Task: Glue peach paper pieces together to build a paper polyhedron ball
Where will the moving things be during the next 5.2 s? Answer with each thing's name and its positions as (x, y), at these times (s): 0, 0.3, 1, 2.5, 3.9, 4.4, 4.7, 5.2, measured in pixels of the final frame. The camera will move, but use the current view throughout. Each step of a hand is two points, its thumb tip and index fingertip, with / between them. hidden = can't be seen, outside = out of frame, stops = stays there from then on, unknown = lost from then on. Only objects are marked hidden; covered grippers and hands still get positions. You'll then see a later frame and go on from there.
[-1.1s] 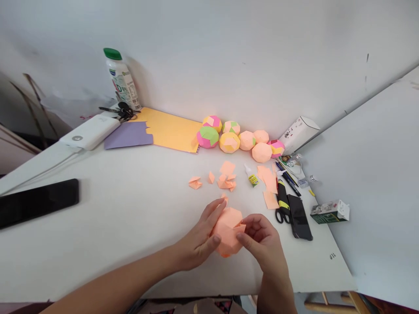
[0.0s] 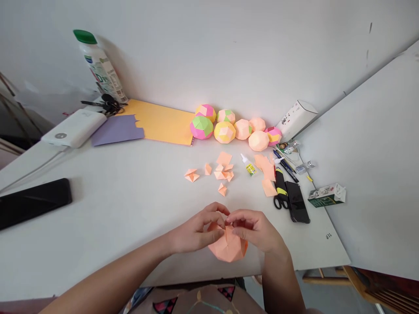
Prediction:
right hand: (232, 229)/(226, 222) (232, 233)/(223, 227) (231, 236)/(227, 235) (230, 233)/(226, 234) (229, 234)/(227, 236) (228, 232)/(225, 234) (230, 226)/(226, 220) (229, 221)/(230, 231)

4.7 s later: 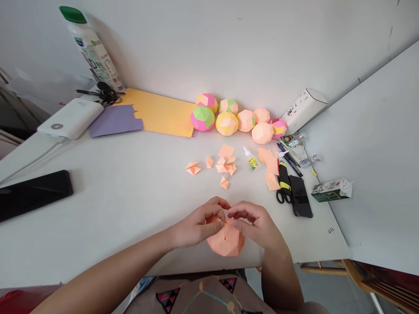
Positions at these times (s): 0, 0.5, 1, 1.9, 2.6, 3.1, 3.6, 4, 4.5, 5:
peach paper polyhedron ball, unfinished: (226, 237) (226, 231) (225, 233) (225, 235) (230, 210) (229, 203) (219, 190) (217, 194) stops
left hand: (225, 222)/(222, 228) (225, 219)/(222, 225) (221, 225)/(221, 226) (226, 223)/(221, 226) (230, 226)/(225, 187) (229, 211)/(222, 181) (213, 181)/(224, 171) (210, 180)/(221, 179) (216, 188)/(222, 177) (214, 191)/(220, 177)
right hand: (232, 221)/(228, 214) (231, 215)/(232, 225) (229, 217)/(234, 227) (227, 219)/(233, 228) (244, 196)/(242, 209) (242, 201)/(239, 210) unknown

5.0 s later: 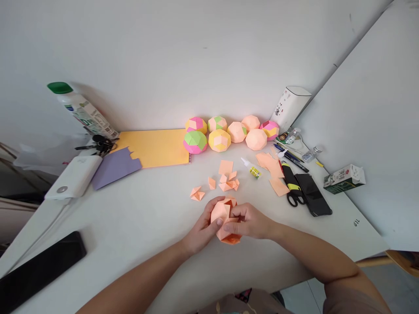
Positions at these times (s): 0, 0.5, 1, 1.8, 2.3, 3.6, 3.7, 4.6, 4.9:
peach paper polyhedron ball, unfinished: (225, 221) (217, 215) (217, 218) (218, 223) (218, 223) (219, 225) (219, 225) (217, 212) (217, 209)
left hand: (221, 216)/(225, 197) (208, 193)/(229, 200) unknown
right hand: (224, 228)/(241, 227) (240, 184)/(248, 197) (235, 195)/(243, 205) (232, 198)/(242, 206) stops

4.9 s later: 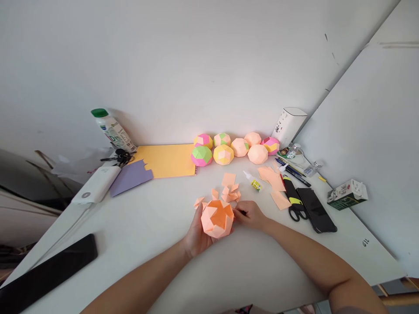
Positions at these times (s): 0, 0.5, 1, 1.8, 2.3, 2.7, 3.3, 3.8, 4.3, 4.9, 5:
peach paper polyhedron ball, unfinished: (217, 219) (221, 218) (225, 222) (246, 248) (242, 256) (224, 231) (223, 220) (223, 224) (225, 235) (229, 239) (229, 240)
glue bottle with yellow label: (254, 182) (254, 182) (254, 182) (254, 182) (254, 182) (254, 182) (254, 183) (256, 181) (249, 211) (240, 213) (235, 212)
left hand: (204, 201)/(227, 205) (204, 205)/(229, 205) (211, 208)/(236, 207) (224, 233)/(230, 223) (231, 251)/(229, 255) (216, 224)/(215, 230) (212, 221)/(216, 220) (213, 225)/(210, 227) (216, 232)/(213, 235) (218, 238)/(218, 239) (219, 241)/(218, 241)
right hand: (233, 209)/(243, 218) (240, 202)/(235, 204) (235, 227)/(231, 216) (248, 232)/(251, 235) (241, 238)/(243, 243) (252, 206)/(245, 208) (257, 191)/(261, 182) (258, 189)/(260, 182) (266, 207)/(258, 201) (256, 209)/(246, 207) (251, 207)/(240, 207)

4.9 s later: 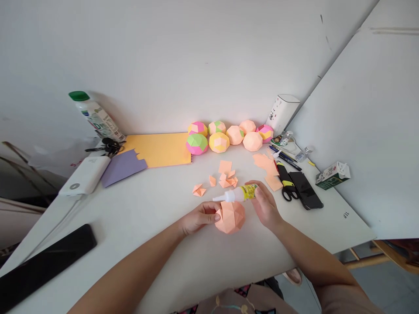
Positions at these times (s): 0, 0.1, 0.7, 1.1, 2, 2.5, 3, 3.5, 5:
peach paper polyhedron ball, unfinished: (230, 217) (230, 218) (235, 225) (233, 222) (235, 226) (232, 228) (233, 230) stops
glue bottle with yellow label: (240, 194) (234, 194) (240, 192) (252, 198) (250, 206) (250, 209) (250, 209) (249, 206) (244, 199)
right hand: (255, 189)/(245, 188) (250, 188)/(240, 188) (254, 185)/(246, 185) (265, 193)/(258, 187) (244, 213)/(245, 203) (245, 218)/(245, 203) (246, 219)/(246, 204) (247, 214)/(246, 205) (246, 194)/(246, 203)

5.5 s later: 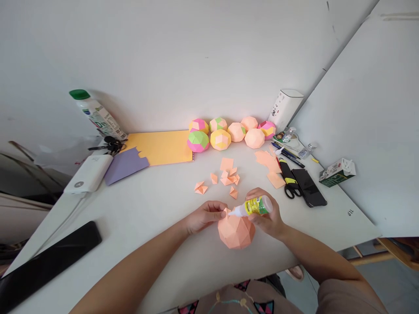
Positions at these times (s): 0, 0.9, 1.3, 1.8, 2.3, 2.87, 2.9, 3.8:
right hand: (249, 216)/(249, 202) (247, 225)/(248, 205) (245, 227)/(248, 207) (245, 226)/(248, 206) (244, 225)/(248, 206) (242, 227)/(247, 207) stops

